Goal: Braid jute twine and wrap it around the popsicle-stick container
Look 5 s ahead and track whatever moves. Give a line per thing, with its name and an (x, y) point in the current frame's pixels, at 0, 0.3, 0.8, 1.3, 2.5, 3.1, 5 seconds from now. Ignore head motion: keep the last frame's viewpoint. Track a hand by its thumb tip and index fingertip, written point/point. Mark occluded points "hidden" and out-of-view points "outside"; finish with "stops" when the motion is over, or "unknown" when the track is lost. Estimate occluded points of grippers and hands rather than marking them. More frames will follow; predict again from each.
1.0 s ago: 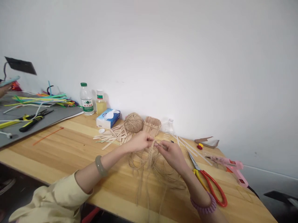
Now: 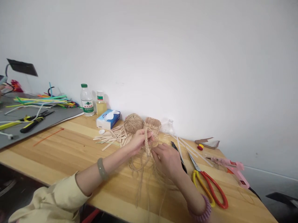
partly braided jute twine strands: (151, 145) (157, 147) (163, 144) (157, 144) (158, 146) (159, 145) (184, 136)
left hand: (154, 132)/(152, 138) (162, 151)/(157, 153) (163, 147)/(159, 152) (158, 141)/(154, 145) (157, 145)/(157, 148) (157, 145)/(159, 146) (147, 133)/(148, 135)
right hand: (154, 151)/(154, 154) (162, 143)/(158, 142) (167, 136)/(163, 141) (158, 142)/(155, 147) (159, 143)/(157, 149) (161, 141)/(160, 147) (193, 130)/(197, 135)

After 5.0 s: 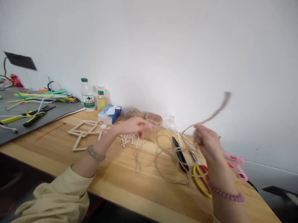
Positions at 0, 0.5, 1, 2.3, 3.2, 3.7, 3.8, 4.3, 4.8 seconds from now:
partly braided jute twine strands: (186, 131) (160, 143) (157, 147) (154, 139) (161, 137) (167, 138) (168, 139) (162, 138) (158, 139)
left hand: (149, 127)/(151, 130) (161, 141)/(159, 146) (159, 146)/(152, 149) (153, 135)/(152, 137) (162, 138)/(156, 142) (169, 140)/(163, 143) (170, 141)/(164, 144) unknown
right hand: (196, 125)/(200, 130) (158, 141)/(158, 150) (155, 149)/(151, 153) (159, 143)/(158, 145) (165, 136)/(162, 140) (170, 133)/(167, 139) (170, 134)/(167, 139) (165, 137)/(165, 138) (162, 139)/(162, 143)

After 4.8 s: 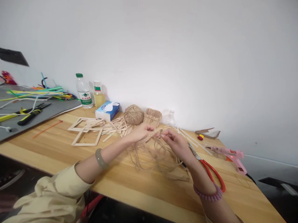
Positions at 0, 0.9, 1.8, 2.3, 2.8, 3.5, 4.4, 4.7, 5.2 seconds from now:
partly braided jute twine strands: (157, 134) (166, 136) (163, 138) (159, 134) (152, 132) (157, 135) (159, 137) (165, 138) (168, 138)
left hand: (161, 134)/(154, 138) (159, 142)/(164, 136) (162, 135)/(161, 139) (158, 131)/(158, 135) (157, 127)/(156, 130) (159, 132)/(157, 136) (161, 137)/(158, 141) (162, 141)/(161, 143) (164, 142)/(161, 144)
right hand: (162, 135)/(161, 138) (165, 131)/(166, 136) (161, 133)/(161, 136) (164, 133)/(163, 133) (158, 142)/(153, 136) (161, 136)/(157, 133) (163, 136)/(160, 134) (169, 128)/(169, 136) (178, 124)/(178, 127)

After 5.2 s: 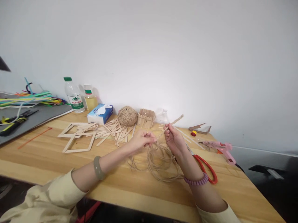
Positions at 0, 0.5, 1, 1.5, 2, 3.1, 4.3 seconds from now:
partly braided jute twine strands: (161, 136) (164, 138) (167, 139) (165, 139) (151, 135) stops
left hand: (157, 141)/(155, 143) (156, 145)/(159, 144) (160, 145)/(162, 148) (158, 140)/(153, 147) (152, 131)/(151, 136) (151, 133)/(151, 134) (151, 135)/(154, 135)
right hand: (170, 122)/(170, 125) (180, 120)/(177, 123) (182, 120)/(180, 121) (181, 119)/(177, 120) (149, 136)/(147, 138) (152, 132)/(153, 138) (151, 133)/(152, 132)

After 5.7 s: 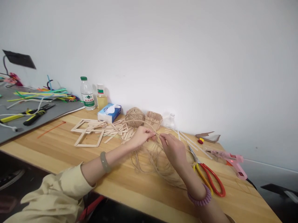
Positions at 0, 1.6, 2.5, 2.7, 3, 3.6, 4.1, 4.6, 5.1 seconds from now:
partly braided jute twine strands: (156, 136) (106, 95) (162, 136) (166, 135) (164, 134) (160, 136) stops
left hand: (157, 133)/(156, 139) (97, 79)/(93, 76) (164, 140)/(156, 144) (166, 137)/(159, 144) (164, 135)/(159, 141) (161, 136)/(159, 139) (163, 137)/(162, 139) (161, 141)/(160, 142) (163, 137)/(162, 139)
right hand: (161, 137)/(159, 136) (226, 146)/(213, 144) (162, 134)/(165, 145) (169, 132)/(165, 138) (166, 133)/(162, 137) (163, 136)/(161, 140) (164, 135)/(163, 140) (162, 134)/(162, 140) (163, 136)/(162, 137)

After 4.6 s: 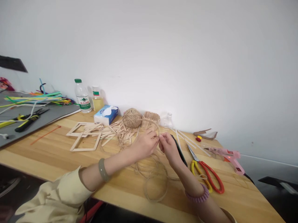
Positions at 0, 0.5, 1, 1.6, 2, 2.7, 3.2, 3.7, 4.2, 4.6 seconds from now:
partly braided jute twine strands: (158, 136) (159, 137) (158, 136) (151, 136) (156, 136) (159, 135) (160, 135) (159, 137) (152, 140) (153, 139)
left hand: (159, 141)/(158, 143) (161, 137)/(159, 139) (159, 138)/(152, 144) (155, 129)/(152, 135) (158, 136)/(155, 140) (158, 135)/(156, 136) (156, 137)/(159, 139) (155, 136)/(156, 138) (156, 134)/(152, 140) (156, 133)/(151, 141)
right hand: (159, 134)/(160, 140) (161, 136)/(159, 137) (160, 138)/(158, 134) (153, 146)/(152, 149) (158, 139)/(155, 135) (162, 134)/(165, 144) (162, 133)/(160, 140) (160, 135)/(162, 144) (151, 144)/(157, 152) (152, 145)/(159, 153)

